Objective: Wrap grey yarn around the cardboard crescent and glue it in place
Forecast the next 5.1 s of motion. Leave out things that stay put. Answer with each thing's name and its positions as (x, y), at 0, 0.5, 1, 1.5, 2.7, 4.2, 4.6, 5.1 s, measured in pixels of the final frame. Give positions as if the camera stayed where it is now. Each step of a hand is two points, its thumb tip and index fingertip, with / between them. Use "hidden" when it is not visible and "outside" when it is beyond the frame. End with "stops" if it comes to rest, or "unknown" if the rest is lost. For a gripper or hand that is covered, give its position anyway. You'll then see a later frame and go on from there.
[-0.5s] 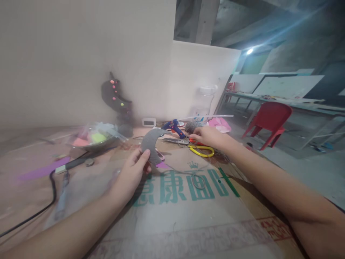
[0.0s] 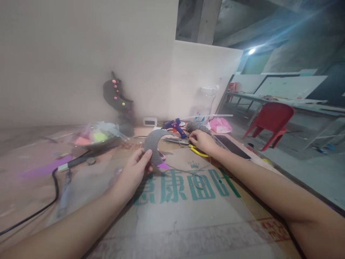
blue hot glue gun: (175, 127) (175, 127) (175, 127) (175, 127) (183, 113) (188, 162) stops
grey yarn strand: (189, 170) (191, 171) (200, 143) (213, 180) (195, 190) stops
right hand: (191, 138)/(190, 140) (196, 123)/(198, 125) (209, 105)/(204, 108) (225, 137)/(210, 142) (179, 123)/(179, 126) (186, 167)/(190, 169) stops

